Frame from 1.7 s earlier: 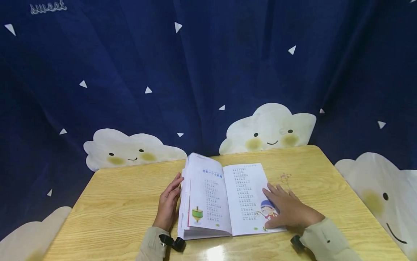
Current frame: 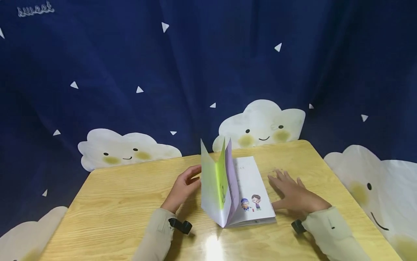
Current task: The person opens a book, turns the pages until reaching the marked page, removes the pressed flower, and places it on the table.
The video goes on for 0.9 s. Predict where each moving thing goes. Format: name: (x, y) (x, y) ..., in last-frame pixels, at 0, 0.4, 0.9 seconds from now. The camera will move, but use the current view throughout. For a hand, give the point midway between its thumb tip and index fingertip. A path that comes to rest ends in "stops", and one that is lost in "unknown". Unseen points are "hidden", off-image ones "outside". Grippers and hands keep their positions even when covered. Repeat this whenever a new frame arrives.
left hand: (206, 173) (230, 184) (241, 197)
right hand: (270, 191) (277, 188) (279, 185)

